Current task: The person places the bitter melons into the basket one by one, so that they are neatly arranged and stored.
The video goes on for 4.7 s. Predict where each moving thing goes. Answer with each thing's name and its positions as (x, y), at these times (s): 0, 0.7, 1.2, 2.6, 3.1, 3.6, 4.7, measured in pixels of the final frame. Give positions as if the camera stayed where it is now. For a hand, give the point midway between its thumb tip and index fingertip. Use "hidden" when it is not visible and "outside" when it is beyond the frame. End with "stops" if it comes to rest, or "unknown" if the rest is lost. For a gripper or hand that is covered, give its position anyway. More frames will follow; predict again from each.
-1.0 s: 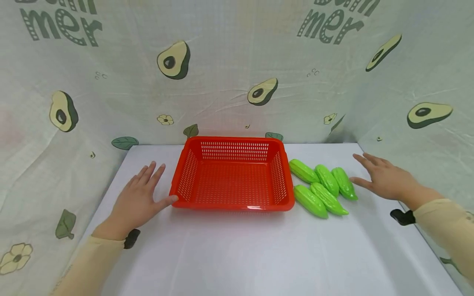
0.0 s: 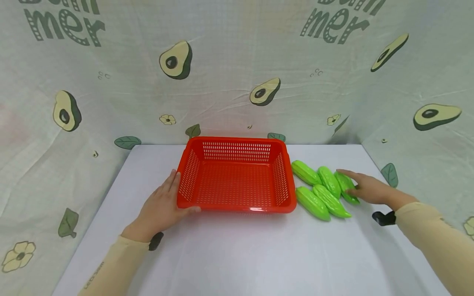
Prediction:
green bitter melon: (346, 186) (349, 184) (319, 147) (205, 175) (201, 176) stops
right hand: (345, 183) (348, 182) (318, 145) (201, 174) (197, 172) (196, 172) (277, 149)

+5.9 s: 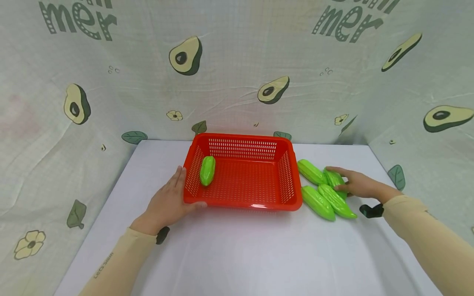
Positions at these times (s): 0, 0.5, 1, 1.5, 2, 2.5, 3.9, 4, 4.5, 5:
green bitter melon: (335, 182) (336, 181) (341, 178) (346, 162) (316, 142) (264, 149) (224, 170) (223, 170) stops
right hand: (333, 182) (333, 182) (339, 177) (345, 160) (316, 139) (259, 147) (220, 167) (219, 167) (216, 169) (220, 166)

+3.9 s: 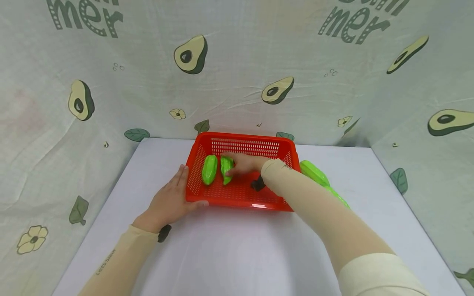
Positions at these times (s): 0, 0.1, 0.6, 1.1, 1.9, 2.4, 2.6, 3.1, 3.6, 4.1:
right hand: (222, 166) (221, 167) (219, 169) (223, 166) (306, 159) (331, 178) (335, 182) (338, 193) (334, 201) (335, 202)

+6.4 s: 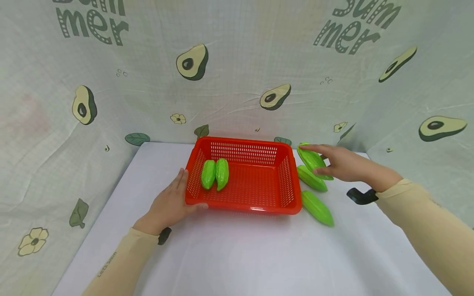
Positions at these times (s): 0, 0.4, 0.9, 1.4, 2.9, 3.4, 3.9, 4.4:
green bitter melon: (314, 162) (299, 159) (284, 157) (258, 158) (235, 174) stops
right hand: (311, 163) (296, 161) (278, 158) (253, 157) (230, 173) (231, 171) (253, 155) (313, 177)

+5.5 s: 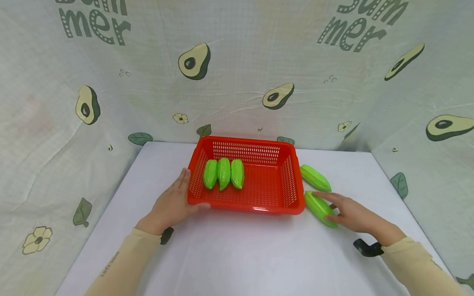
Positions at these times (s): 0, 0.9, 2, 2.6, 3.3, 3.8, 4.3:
green bitter melon: (320, 209) (322, 208) (326, 207) (325, 174) (267, 155) (257, 163) (253, 170)
right hand: (322, 209) (321, 210) (325, 207) (326, 176) (265, 152) (254, 159) (250, 166)

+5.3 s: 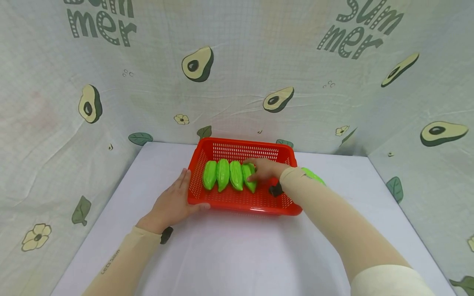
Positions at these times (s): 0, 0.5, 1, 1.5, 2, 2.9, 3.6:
right hand: (245, 173) (246, 172) (253, 165) (272, 152) (311, 159) (318, 176) (312, 182)

